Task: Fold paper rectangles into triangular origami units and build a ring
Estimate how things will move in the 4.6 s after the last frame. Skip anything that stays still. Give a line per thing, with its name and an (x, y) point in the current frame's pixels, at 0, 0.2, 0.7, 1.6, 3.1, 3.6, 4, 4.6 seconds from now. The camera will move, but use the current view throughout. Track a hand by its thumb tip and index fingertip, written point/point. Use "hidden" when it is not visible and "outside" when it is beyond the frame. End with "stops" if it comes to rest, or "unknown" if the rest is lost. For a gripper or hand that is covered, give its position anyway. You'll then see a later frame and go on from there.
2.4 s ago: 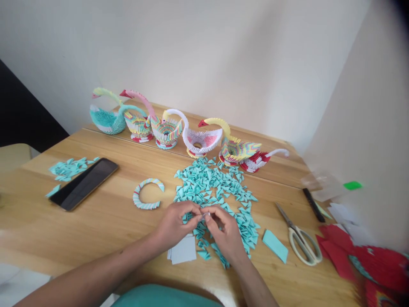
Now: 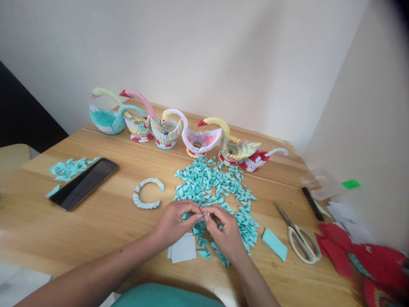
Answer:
small folded white paper: (206, 215) (206, 215) (204, 216) (200, 209) (201, 212) stops
left hand: (202, 214)/(203, 219) (202, 215)/(202, 219) (200, 211)/(200, 209) (199, 204)/(193, 211) (200, 207)/(196, 213) (198, 204)/(200, 203) (203, 211)/(198, 216) (202, 208)/(198, 219)

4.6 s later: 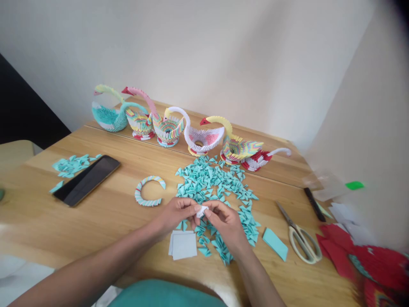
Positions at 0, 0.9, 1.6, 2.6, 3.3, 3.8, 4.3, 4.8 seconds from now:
left hand: (204, 207)/(199, 217) (204, 208)/(199, 218) (201, 210)/(201, 213) (201, 210)/(202, 214) (201, 211)/(202, 214) (199, 210)/(201, 214) (202, 213)/(205, 213) (197, 211)/(208, 204)

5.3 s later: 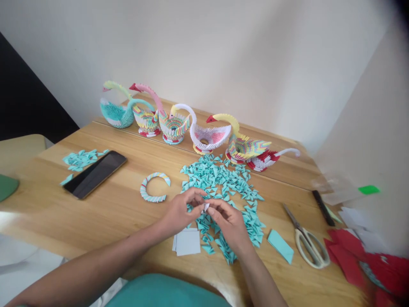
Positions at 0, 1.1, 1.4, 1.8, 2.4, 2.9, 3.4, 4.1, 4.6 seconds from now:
left hand: (205, 205)/(206, 197) (205, 209)/(209, 201) (203, 207)/(208, 198) (203, 207)/(208, 198) (206, 210)/(212, 201) (205, 204)/(204, 211) (205, 202)/(206, 206) (208, 208)/(209, 189) (209, 206)/(208, 209)
right hand: (209, 207)/(204, 203) (212, 209)/(208, 214) (210, 207)/(209, 208) (210, 208)/(206, 204) (211, 206)/(209, 204) (209, 209)/(205, 205) (211, 207)/(207, 206) (213, 206)/(210, 193) (209, 208)/(207, 199)

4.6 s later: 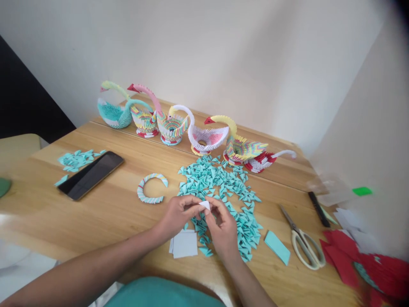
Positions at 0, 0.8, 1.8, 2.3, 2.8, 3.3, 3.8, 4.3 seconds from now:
left hand: (206, 207)/(205, 210) (202, 206)/(204, 211) (202, 207)/(203, 210) (200, 207)/(200, 213) (199, 209)/(198, 216) (203, 207)/(202, 215) (202, 206)/(200, 216) (202, 209)/(200, 218)
right hand: (206, 209)/(204, 200) (205, 209)/(203, 201) (207, 211)/(202, 202) (208, 210)/(203, 209) (206, 211)/(203, 217) (208, 207)/(205, 209) (207, 209)/(204, 212) (208, 207)/(207, 212)

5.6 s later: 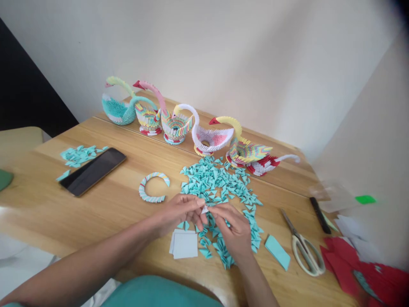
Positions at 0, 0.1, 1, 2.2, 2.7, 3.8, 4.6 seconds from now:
cream-handled scissors: (300, 242) (300, 242) (300, 242) (300, 242) (300, 242) (295, 240) (235, 258)
left hand: (206, 204)/(205, 213) (209, 209)/(207, 212) (208, 214)/(210, 214) (207, 213)/(210, 215) (207, 209)/(206, 210) (205, 206)/(204, 208) (204, 211)/(208, 211)
right hand: (215, 213)/(206, 211) (216, 213)/(206, 210) (213, 212)/(210, 210) (214, 214)/(211, 213) (215, 216)/(209, 214) (301, 249)/(297, 238) (242, 270)/(236, 250)

